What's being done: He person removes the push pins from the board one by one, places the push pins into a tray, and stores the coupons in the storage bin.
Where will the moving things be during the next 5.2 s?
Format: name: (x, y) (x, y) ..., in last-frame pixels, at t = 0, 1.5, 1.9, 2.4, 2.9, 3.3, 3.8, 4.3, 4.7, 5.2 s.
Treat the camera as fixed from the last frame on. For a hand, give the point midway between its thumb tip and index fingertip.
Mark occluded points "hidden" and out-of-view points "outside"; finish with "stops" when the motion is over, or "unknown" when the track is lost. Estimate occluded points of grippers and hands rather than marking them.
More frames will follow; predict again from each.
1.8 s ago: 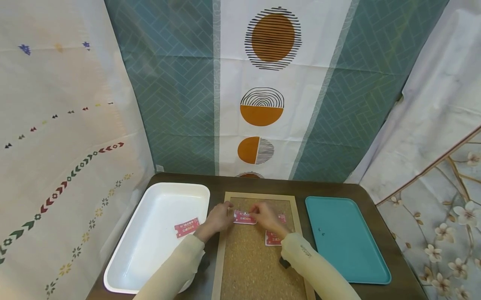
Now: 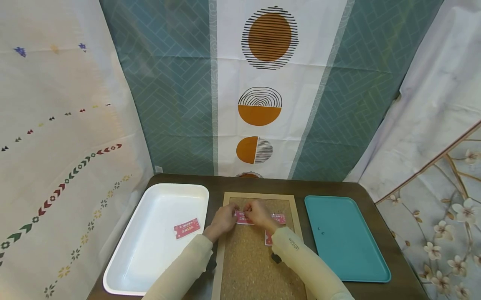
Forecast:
pink coupon: (243, 217) (243, 217) (243, 217) (243, 217) (244, 218) (245, 218) (244, 217) (242, 214) (240, 211) (236, 207)
small metal push pin: (244, 212) (244, 212) (245, 212) (245, 211) (244, 211) (246, 210) (249, 211) (252, 212) (256, 213) (262, 216)
left hand: (235, 214) (235, 214) (235, 214) (235, 215) (235, 215) (236, 214) (235, 211) (233, 208) (230, 204) (227, 202)
right hand: (242, 214) (242, 215) (242, 215) (242, 215) (242, 215) (244, 213) (247, 214) (250, 215) (253, 214) (260, 217)

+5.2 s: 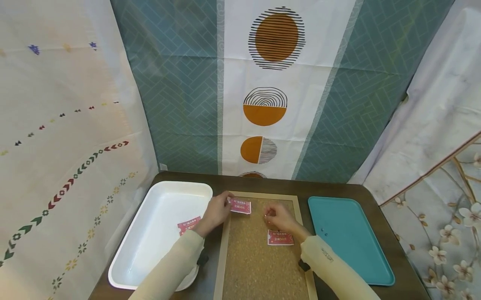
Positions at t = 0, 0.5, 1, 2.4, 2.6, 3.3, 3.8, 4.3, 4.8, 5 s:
pink coupon: (240, 206) (240, 203) (239, 203) (234, 204) (231, 205) (223, 204) (215, 205) (208, 206) (202, 209) (198, 210)
small metal push pin: (265, 216) (270, 218) (276, 218) (296, 220) (298, 220) (304, 222) (309, 223) (314, 225) (320, 228) (322, 229)
left hand: (231, 201) (230, 198) (229, 198) (223, 200) (221, 201) (212, 200) (203, 202) (195, 204) (190, 208) (187, 210)
right hand: (263, 217) (267, 220) (275, 221) (294, 222) (296, 222) (303, 223) (307, 224) (313, 226) (319, 229) (321, 230)

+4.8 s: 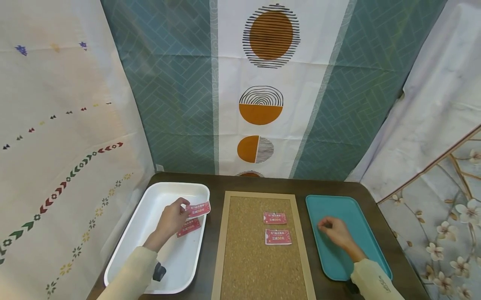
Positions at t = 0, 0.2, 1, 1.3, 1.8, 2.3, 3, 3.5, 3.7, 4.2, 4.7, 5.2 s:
pink coupon: (198, 210) (194, 212) (189, 224) stops
left hand: (186, 209) (184, 211) (176, 223) (176, 220) (187, 206) (207, 201) (230, 215) (239, 221) (243, 224) (249, 225) (256, 228) (262, 229)
right hand: (317, 228) (318, 229) (319, 232) (319, 231) (311, 225) (300, 224) (286, 226) (281, 227) (280, 228) (278, 228) stops

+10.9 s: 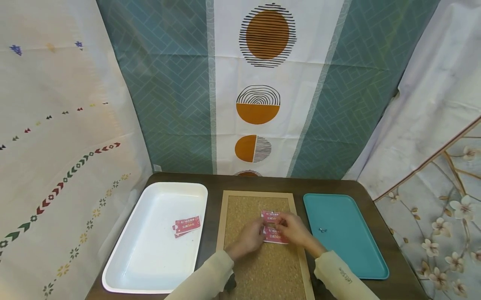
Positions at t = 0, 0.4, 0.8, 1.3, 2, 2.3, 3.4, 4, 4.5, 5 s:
pink coupon: (275, 235) (271, 232) (266, 227) (260, 224) (248, 217) (244, 216) (226, 206) (211, 203) (204, 205) (191, 212)
small metal push pin: (275, 224) (278, 224) (282, 224) (288, 224) (293, 224) (297, 225) (311, 226) (319, 227) (322, 227) (323, 228)
left hand: (264, 232) (260, 227) (255, 222) (250, 218) (239, 213) (236, 211) (217, 202) (200, 201) (192, 205) (181, 212)
right hand: (274, 227) (277, 226) (281, 227) (286, 226) (293, 226) (295, 227) (309, 227) (317, 226) (320, 227) (322, 228)

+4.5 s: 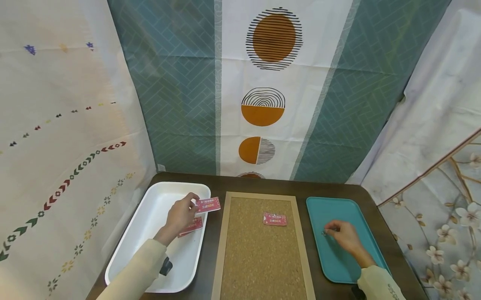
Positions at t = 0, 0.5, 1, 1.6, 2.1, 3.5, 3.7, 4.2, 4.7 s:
pink coupon: (208, 205) (195, 211) (191, 220) stops
left hand: (195, 205) (184, 212) (179, 218) (184, 213) (208, 203) (254, 210) (256, 212) (259, 214) (264, 216)
right hand: (323, 231) (325, 232) (326, 232) (326, 232) (316, 221) (282, 212) (277, 213) (273, 214) (273, 214)

